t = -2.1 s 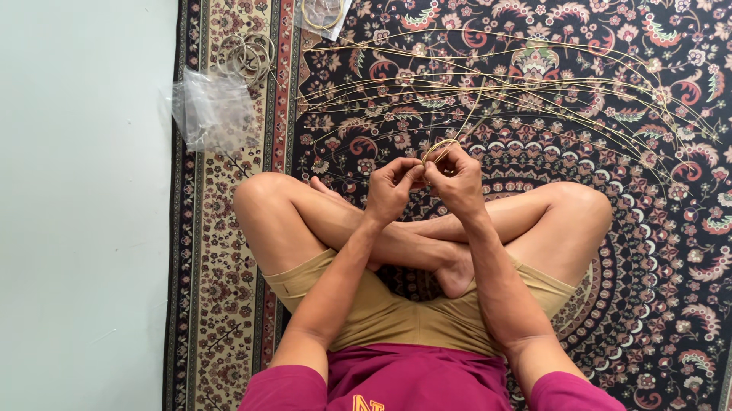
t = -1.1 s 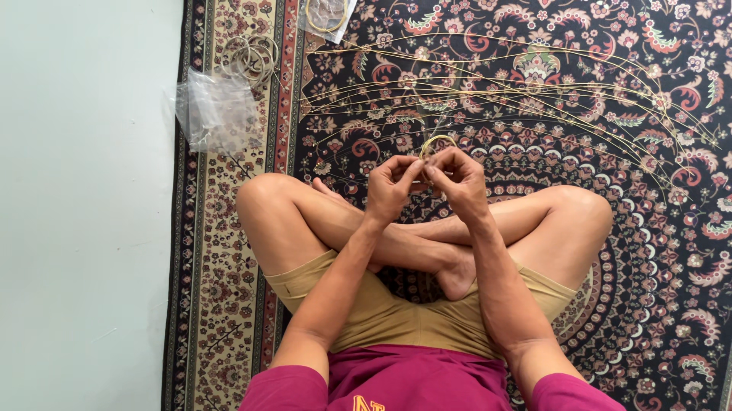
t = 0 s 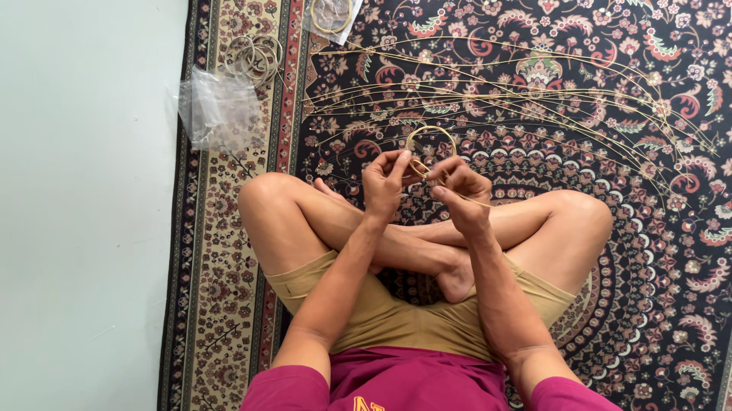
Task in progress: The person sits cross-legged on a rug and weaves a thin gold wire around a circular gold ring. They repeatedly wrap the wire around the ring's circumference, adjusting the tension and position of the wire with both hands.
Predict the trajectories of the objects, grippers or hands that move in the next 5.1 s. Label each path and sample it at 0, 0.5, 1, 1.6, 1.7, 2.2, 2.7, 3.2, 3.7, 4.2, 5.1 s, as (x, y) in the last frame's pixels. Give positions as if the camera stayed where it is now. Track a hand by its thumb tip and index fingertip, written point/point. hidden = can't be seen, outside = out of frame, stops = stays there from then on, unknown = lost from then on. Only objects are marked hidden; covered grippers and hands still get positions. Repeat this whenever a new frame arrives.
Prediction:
gold wire ring with loose ends: (431, 150) (421, 143) (441, 151) (441, 151) (441, 151) (441, 152) (436, 151) (426, 147) (426, 145) (425, 147) (446, 149)
left hand: (409, 153)/(412, 153) (398, 148)/(401, 149) (420, 160)/(421, 160) (424, 163)/(428, 160) (422, 163)/(427, 160) (421, 162)/(425, 159) (424, 167)/(422, 165) (424, 167)/(425, 165) (433, 169)/(434, 165) stops
right hand: (434, 188)/(449, 197) (464, 181)/(513, 128) (424, 168)/(433, 150) (439, 161)/(438, 163) (438, 163)/(439, 162) (442, 160)/(468, 150) (428, 165)/(425, 171) (430, 167)/(430, 159) (438, 162)/(436, 161) stops

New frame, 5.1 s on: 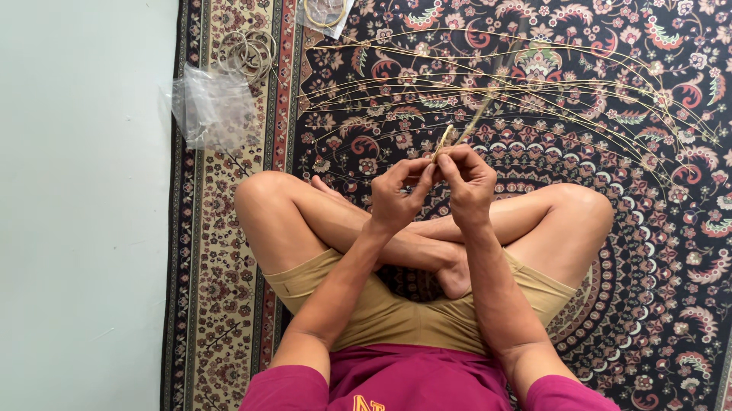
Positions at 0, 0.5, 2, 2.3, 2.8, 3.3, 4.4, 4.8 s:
gold wire ring with loose ends: (444, 144) (443, 145) (443, 173) (441, 171) (441, 170) (428, 162) (426, 147) (427, 143)
left hand: (431, 168)/(431, 163) (431, 167)/(433, 165) (438, 174)/(442, 162) (439, 181)/(439, 161) (443, 181)/(443, 162) (430, 162)/(424, 148) (417, 152)/(417, 140) (425, 155)/(423, 142)
right hand: (441, 155)/(438, 159) (447, 157)/(455, 157) (446, 155)/(443, 148) (441, 161)/(440, 152) (454, 155)/(447, 147) (429, 179)/(437, 166) (421, 199)/(425, 195) (421, 179)/(423, 175)

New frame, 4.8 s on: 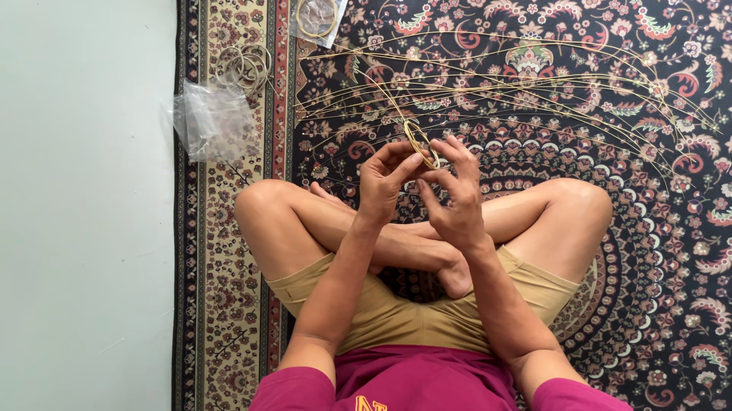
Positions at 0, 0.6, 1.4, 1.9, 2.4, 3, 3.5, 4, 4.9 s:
gold wire ring with loose ends: (421, 145) (400, 142) (387, 152) (388, 153) (365, 146) (395, 160) (415, 167) (421, 173) (416, 173)
left hand: (420, 157)/(419, 144) (392, 138)/(391, 130) (405, 143)/(398, 135) (407, 144)/(399, 138) (372, 131)/(366, 128) (401, 144)/(394, 143) (398, 153)/(397, 149) (410, 152)/(417, 146) (398, 142)/(401, 159)
right hand: (417, 181)/(418, 177) (426, 198)/(427, 197) (479, 181)/(470, 188) (455, 195)/(446, 197) (494, 200)/(484, 209) (431, 181)/(435, 167) (441, 167)/(441, 162) (447, 167)/(445, 166) (446, 165)/(454, 154)

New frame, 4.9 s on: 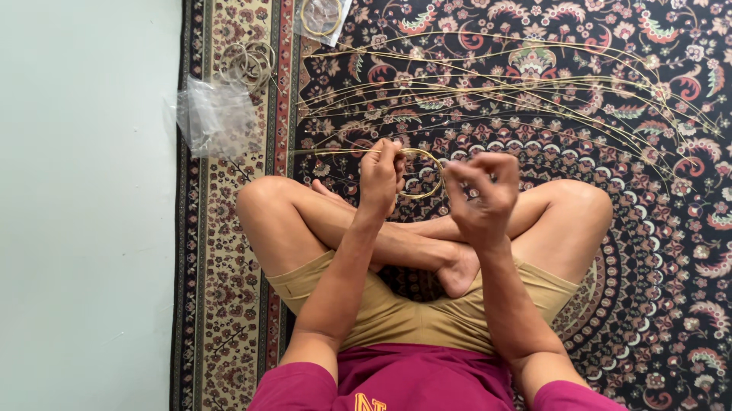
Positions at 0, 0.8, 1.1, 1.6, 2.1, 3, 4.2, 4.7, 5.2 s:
gold wire ring with loose ends: (417, 172) (416, 178) (412, 170) (419, 156) (419, 152) (417, 150) (405, 142) stops
left hand: (400, 142)/(403, 158) (397, 151)/(400, 140) (396, 144)/(400, 135) (401, 126)/(405, 122) (401, 132)/(413, 129) (396, 132)/(405, 132) (381, 125)/(392, 121) (384, 125)/(395, 123) (387, 126)/(398, 125)
right hand: (448, 165)/(456, 154) (436, 169)/(437, 166) (433, 161)/(433, 159) (444, 150)/(443, 151) (440, 143)/(436, 145) (441, 139)/(439, 139) (463, 128)/(461, 135) (494, 120)/(489, 120) (435, 141)/(443, 127)

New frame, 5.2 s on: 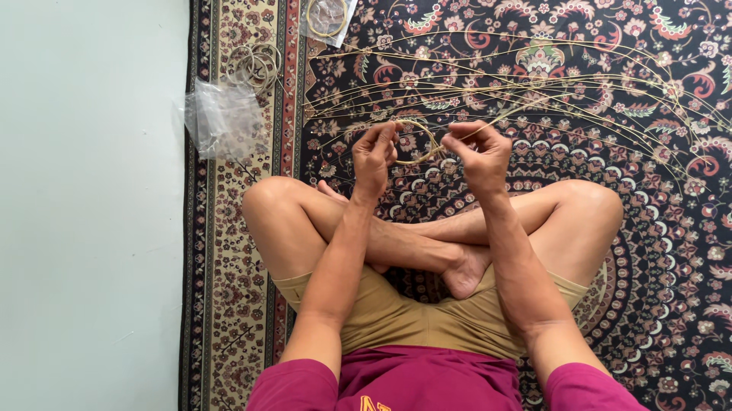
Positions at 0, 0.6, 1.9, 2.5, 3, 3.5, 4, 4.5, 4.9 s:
gold wire ring with loose ends: (412, 142) (402, 138) (404, 139) (408, 143) (414, 170) (415, 165) (421, 161) (419, 171) (417, 171)
left hand: (390, 125)/(401, 124) (377, 120)/(389, 116) (377, 120)/(389, 116) (384, 123)/(396, 124) (435, 153)/(432, 144) (422, 141)/(424, 143) (426, 143)/(429, 140) (420, 142)/(417, 151) (426, 138)/(432, 136)
right hand: (439, 140)/(447, 125) (503, 138)/(499, 141) (454, 142)/(452, 135) (468, 129)/(468, 125) (454, 140)/(453, 134) (428, 157)/(424, 144) (432, 145)/(430, 145) (442, 139)/(440, 142) (428, 147)/(425, 147)

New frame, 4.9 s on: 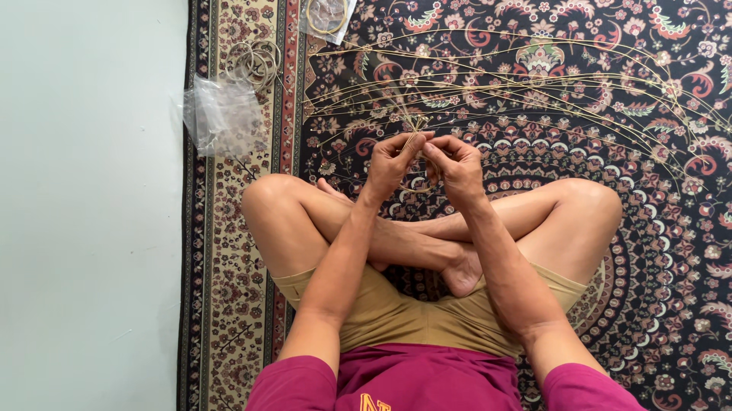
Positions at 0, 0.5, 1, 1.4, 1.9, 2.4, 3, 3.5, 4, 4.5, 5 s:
gold wire ring with loose ends: (416, 169) (410, 164) (407, 162) (412, 169) (416, 169) (406, 160) (395, 151) (395, 156) (402, 162) (408, 165) (406, 166)
left hand: (425, 136)/(431, 134) (409, 128)/(416, 127) (397, 122)/(406, 119) (409, 127)/(416, 127) (415, 130)/(420, 129) (398, 123)/(405, 121) (376, 113)/(384, 108) (383, 119)/(388, 117) (391, 130)/(397, 134) (400, 134)/(405, 139) (396, 138)/(401, 145)
right hand: (427, 145)/(424, 146) (432, 156)/(431, 150) (448, 148)/(446, 142) (430, 154)/(429, 146) (421, 162)/(412, 164) (434, 166)/(412, 162) (476, 143)/(475, 143) (418, 155)/(420, 145) (410, 161)/(417, 146) (405, 155)/(409, 141) (412, 163)/(422, 135)

